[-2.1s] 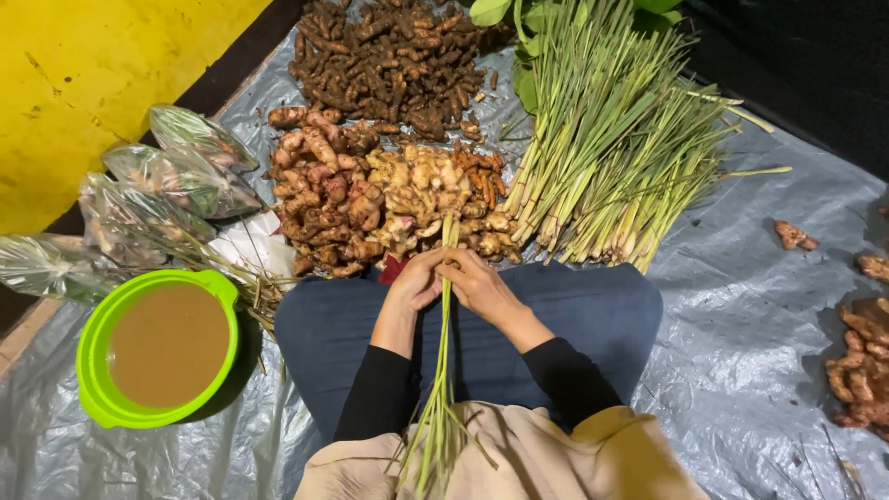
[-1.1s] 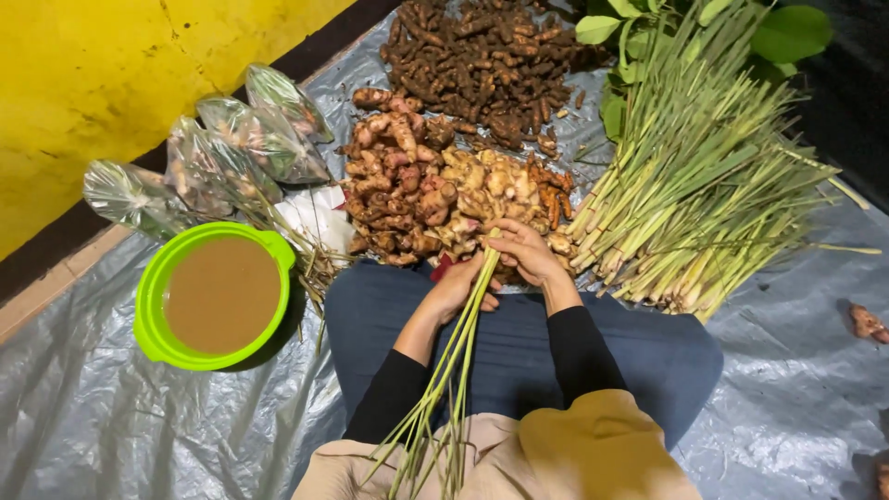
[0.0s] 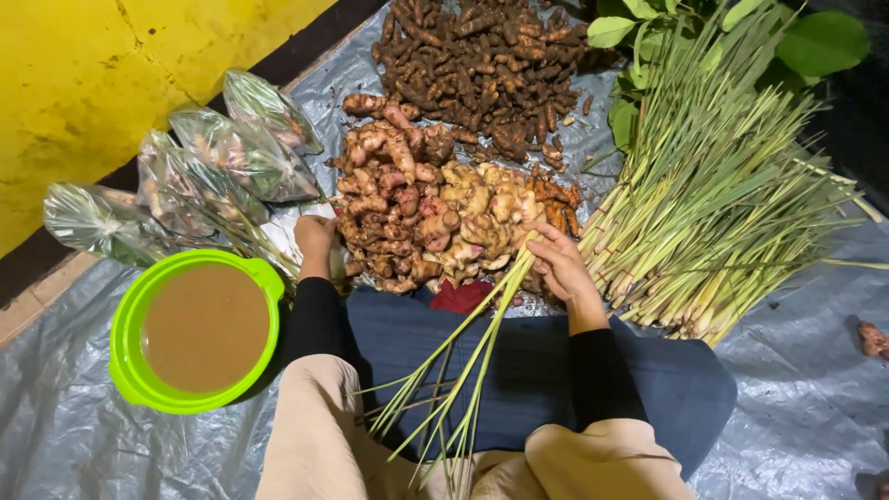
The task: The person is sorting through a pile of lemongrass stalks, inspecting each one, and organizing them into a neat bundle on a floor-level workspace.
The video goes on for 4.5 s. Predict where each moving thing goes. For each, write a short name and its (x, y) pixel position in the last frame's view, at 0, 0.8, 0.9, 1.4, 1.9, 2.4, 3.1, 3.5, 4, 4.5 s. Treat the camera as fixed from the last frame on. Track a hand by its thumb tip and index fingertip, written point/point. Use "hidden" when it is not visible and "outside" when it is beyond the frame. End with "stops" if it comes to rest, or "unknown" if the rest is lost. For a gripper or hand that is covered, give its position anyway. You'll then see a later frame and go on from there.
bunch of lemongrass stalks: (479, 340) (483, 334) (483, 334) (475, 342) (498, 352) (495, 347) (484, 348) stops
left hand: (336, 221)/(331, 226) (323, 224)/(321, 227) (323, 209)/(319, 213) (480, 222)/(478, 209) (530, 233)/(520, 223) (535, 240)/(525, 244) (544, 264)/(546, 271) (548, 263)/(551, 285) (542, 260)/(535, 263) (554, 275)/(547, 285)
right hand: (527, 240)/(525, 221) (530, 240)/(527, 223) (529, 238)/(525, 222) (521, 243)/(510, 217) (548, 255)/(543, 235) (555, 254)/(552, 235) (567, 244)/(563, 233) (557, 247)/(550, 241) (541, 264)/(546, 254) (574, 256)/(589, 247)

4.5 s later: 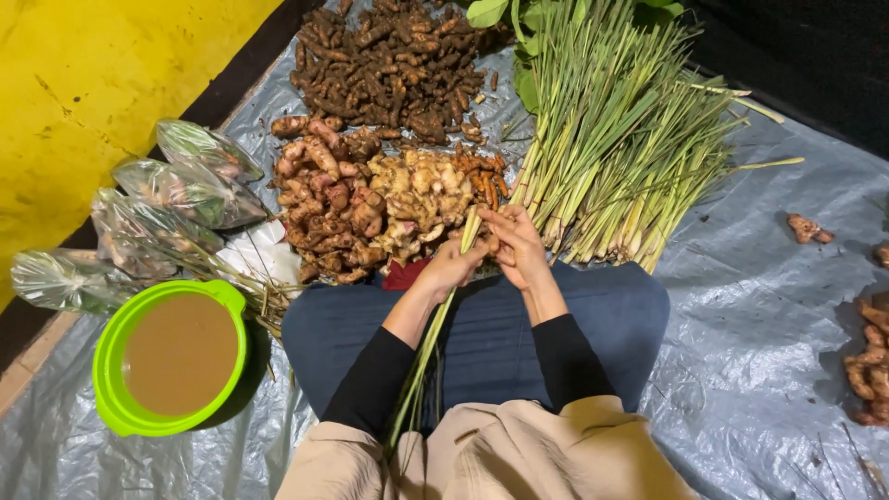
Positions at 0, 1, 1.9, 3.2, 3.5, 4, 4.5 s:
bunch of lemongrass stalks: (435, 322) (426, 314) (379, 280) (623, 154) (630, 147) (592, 139) hidden
left hand: (485, 247)/(481, 257) (469, 232)/(466, 240) (477, 247)/(470, 234) (531, 238)/(522, 225) (540, 211)/(529, 197) (537, 219)/(535, 192) (538, 230)/(552, 208)
right hand: (497, 225)/(508, 213) (491, 246)/(488, 256) (508, 219)/(496, 203) (562, 222)/(579, 212) (562, 220)/(578, 209) (545, 221)/(571, 201) (567, 214)/(568, 203)

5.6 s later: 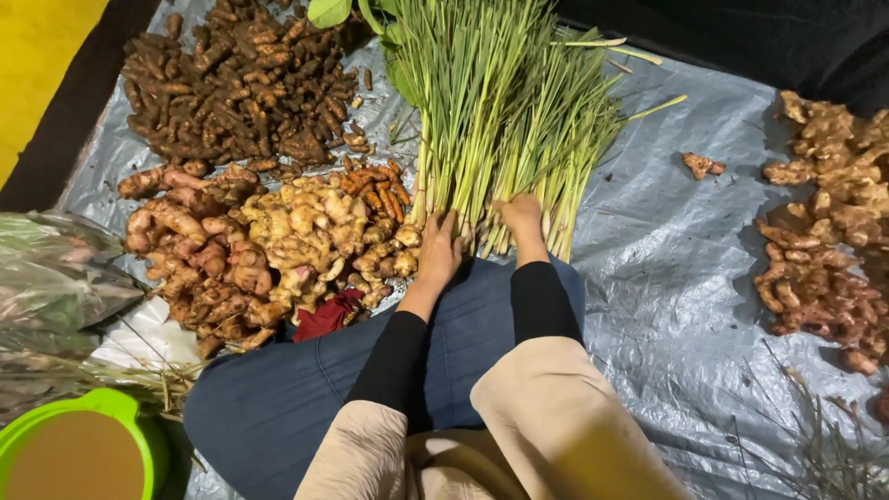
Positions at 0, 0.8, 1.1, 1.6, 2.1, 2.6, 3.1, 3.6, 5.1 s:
bunch of lemongrass stalks: hidden hidden hidden hidden (500, 183) (490, 145) (442, 140) (427, 133) (433, 127)
left hand: (461, 240)/(455, 211) (454, 239)/(459, 232) (453, 239)/(456, 232) (457, 243)/(455, 234) (455, 244)/(454, 237) (433, 231)/(435, 221) (435, 233)/(434, 219) (432, 223)/(426, 207) (437, 231)/(429, 212)
right hand: (494, 206)/(503, 214) (498, 193)/(490, 193) (507, 189)/(492, 191) (481, 248)/(470, 243) (468, 264)/(454, 258) (444, 239)/(437, 226) (443, 239)/(452, 217) (439, 247)/(447, 227) (502, 195)/(499, 207)

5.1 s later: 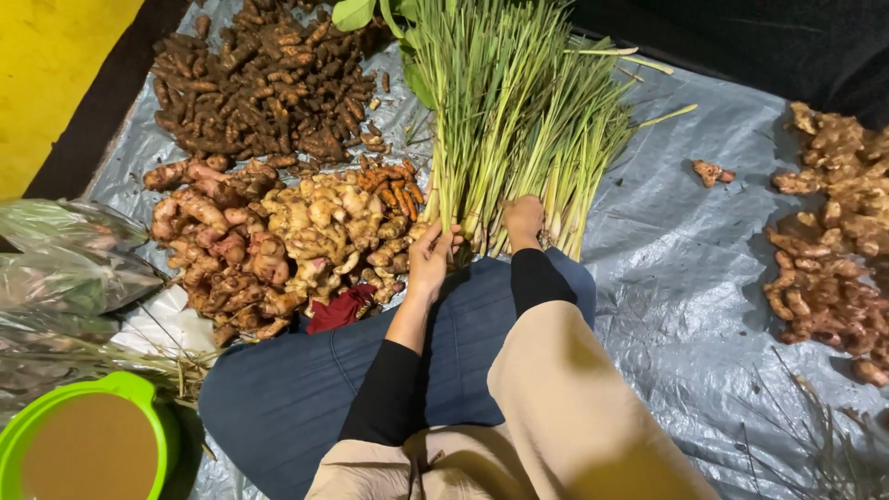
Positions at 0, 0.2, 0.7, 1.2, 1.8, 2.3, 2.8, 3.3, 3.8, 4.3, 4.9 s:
bunch of lemongrass stalks: (447, 132) (446, 136) (442, 134) (444, 136) (423, 146) (405, 150) (377, 157) (381, 161) (385, 171) (343, 180) (203, 196)
left hand: (448, 233)/(441, 215) (449, 234)/(443, 216) (445, 233)/(442, 216) (441, 234)/(442, 219) (431, 236)/(435, 221) (424, 235)/(426, 219) (410, 240)/(409, 222) (392, 262)/(390, 247) (364, 272)/(366, 252) (331, 284)/(338, 276) (246, 299)/(253, 285)
right hand: (511, 201)/(508, 212) (509, 199)/(515, 213) (498, 196)/(504, 198) (454, 260)/(460, 242) (441, 254)/(444, 246) (429, 263)/(438, 239) (414, 259)/(423, 238) (387, 246)/(397, 236) (365, 253)/(371, 250) (324, 263)/(327, 258) (238, 274)/(256, 270)

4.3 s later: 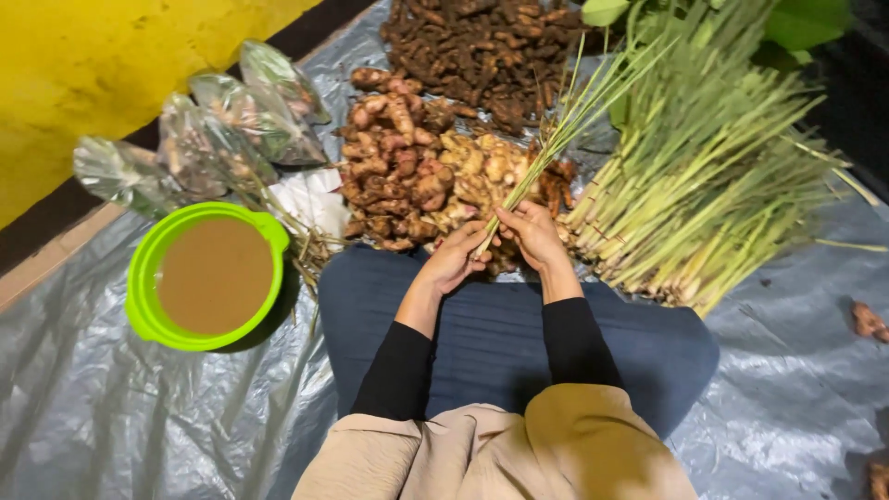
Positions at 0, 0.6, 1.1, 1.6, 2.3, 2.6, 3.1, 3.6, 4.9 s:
bunch of lemongrass stalks: (553, 146) (429, 100) (298, 115) (286, 125) (299, 128) (318, 120) (392, 109) (450, 116) (407, 180)
left hand: (485, 230)/(491, 226) (410, 204)/(419, 195) (327, 213)/(338, 206) (322, 222)/(330, 212) (331, 220)/(340, 212) (345, 213)/(355, 208) (396, 214)/(403, 210) (440, 211)/(449, 206) (495, 222)/(484, 199)
right hand: (494, 208)/(496, 206) (418, 180)/(429, 185) (338, 172)/(337, 170) (341, 166)/(345, 172) (337, 171)/(341, 166) (374, 188)/(379, 182) (412, 213)/(416, 206) (455, 224)/(454, 219) (509, 230)/(512, 216)

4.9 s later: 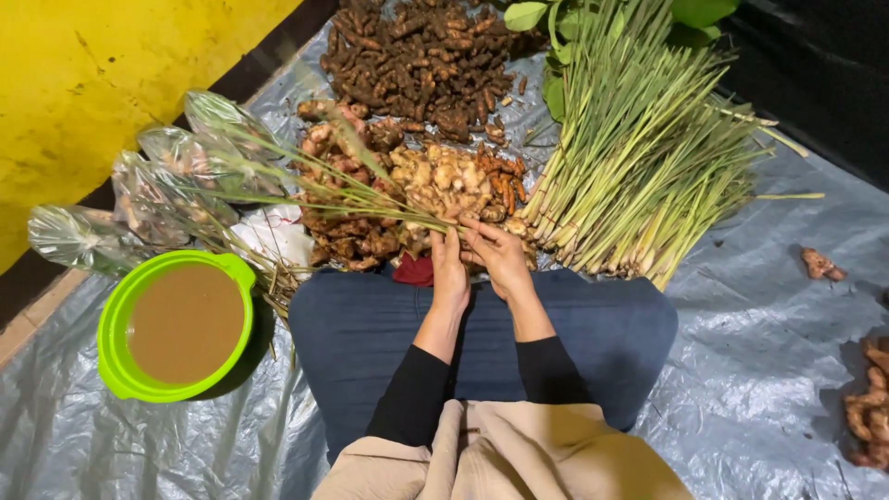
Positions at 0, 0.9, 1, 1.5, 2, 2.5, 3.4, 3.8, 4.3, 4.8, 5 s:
bunch of lemongrass stalks: (361, 199) (422, 267) (425, 272) (441, 263) (401, 259) (420, 179) (549, 132) (544, 152) (637, 147) (621, 152) (626, 152)
left hand: (451, 225)/(439, 206) (494, 239)/(493, 240) (500, 231)/(493, 234) (485, 210)/(487, 213) (503, 240)/(502, 231) (503, 226)/(513, 207) (538, 225)/(525, 212) (538, 199)/(525, 189) (531, 195)/(523, 173) (512, 236)/(511, 223) (510, 238)/(510, 226)
right hand: (466, 231)/(468, 218) (510, 230)/(522, 204) (512, 229)/(527, 205) (546, 239)/(544, 199) (528, 219)/(519, 206) (524, 231)/(521, 221) (517, 244)/(528, 232) (515, 255)/(519, 244) (567, 207)/(574, 197) (562, 212)/(573, 213) (567, 210)/(576, 211)

